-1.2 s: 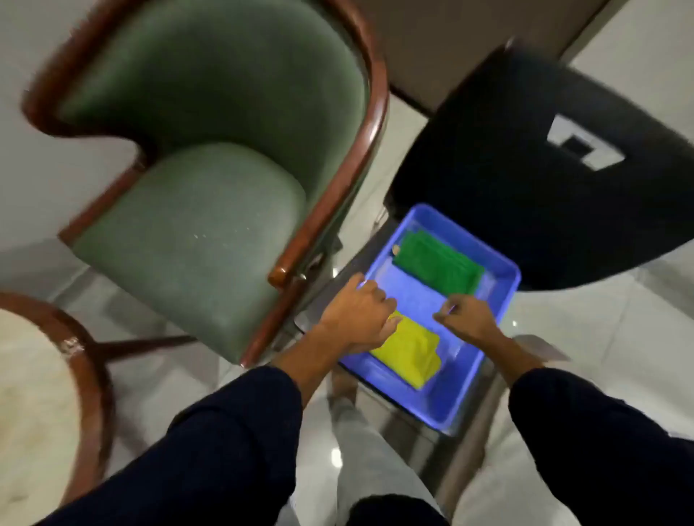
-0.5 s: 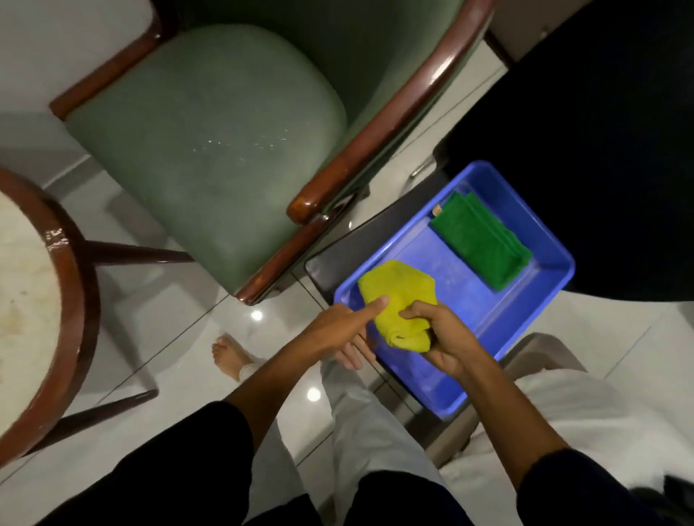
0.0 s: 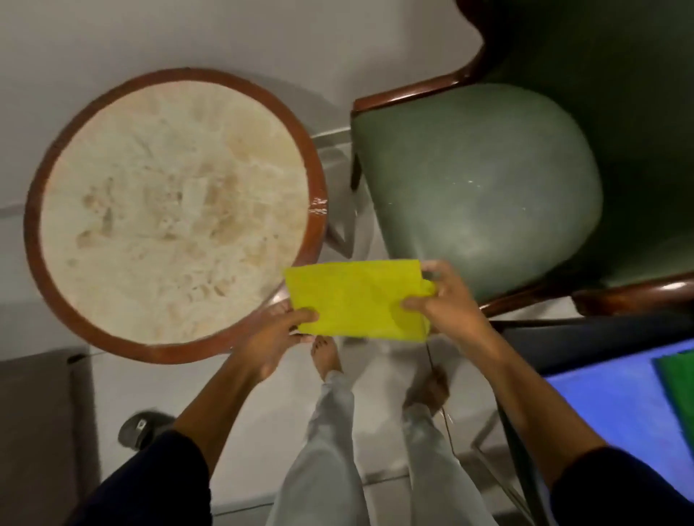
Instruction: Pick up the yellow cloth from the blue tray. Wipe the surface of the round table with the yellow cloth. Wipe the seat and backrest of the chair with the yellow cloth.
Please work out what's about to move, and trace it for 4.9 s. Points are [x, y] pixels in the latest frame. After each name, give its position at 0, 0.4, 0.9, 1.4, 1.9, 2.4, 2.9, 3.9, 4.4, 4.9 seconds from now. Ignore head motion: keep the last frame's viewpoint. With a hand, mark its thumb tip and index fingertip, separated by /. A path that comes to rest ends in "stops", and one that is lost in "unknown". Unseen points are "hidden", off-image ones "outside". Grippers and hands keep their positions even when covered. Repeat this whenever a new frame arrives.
yellow cloth: [358, 299] [273, 251] [251, 134] [249, 229] [302, 256] [487, 202] [562, 191] [534, 241] [540, 121] [417, 193]
left hand: [323, 314]/[324, 297] [214, 238]/[200, 220] [201, 221]/[188, 202] [192, 210]/[190, 203] [298, 242]/[290, 229] [402, 180]/[401, 168] [355, 166]/[350, 142] [395, 182]/[405, 150] [397, 181]/[403, 153] [400, 208]/[416, 165]
right hand: [398, 305]/[410, 273] [278, 233]/[324, 228] [238, 142]/[259, 115] [237, 246]/[223, 219] [319, 243]/[344, 242] [451, 199]/[489, 196] [531, 193]/[558, 194] [489, 246]/[519, 249] [508, 136]/[532, 122] [420, 223]/[436, 205]

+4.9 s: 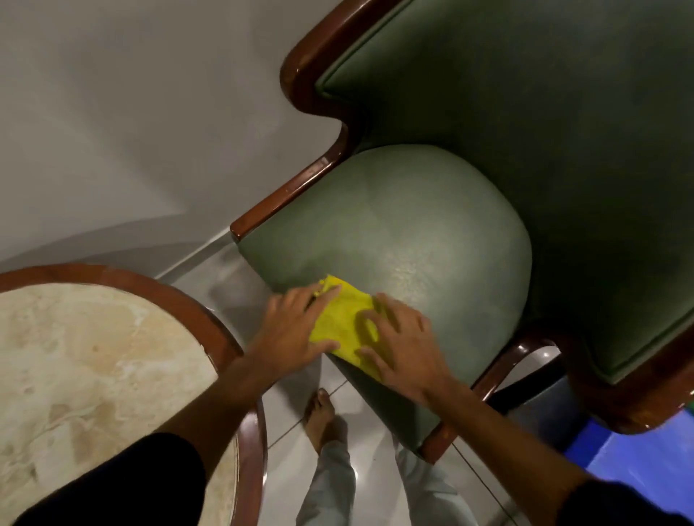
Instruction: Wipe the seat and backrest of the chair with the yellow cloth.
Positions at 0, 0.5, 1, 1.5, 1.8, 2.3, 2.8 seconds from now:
yellow cloth: [349, 323] [517, 312] outside outside outside outside outside
left hand: [337, 339]/[332, 282] [488, 325]/[470, 301] outside outside [437, 10]/outside [442, 12]/outside [437, 8]/outside
right hand: [368, 350]/[375, 315] [562, 295]/[560, 256] outside outside outside outside outside

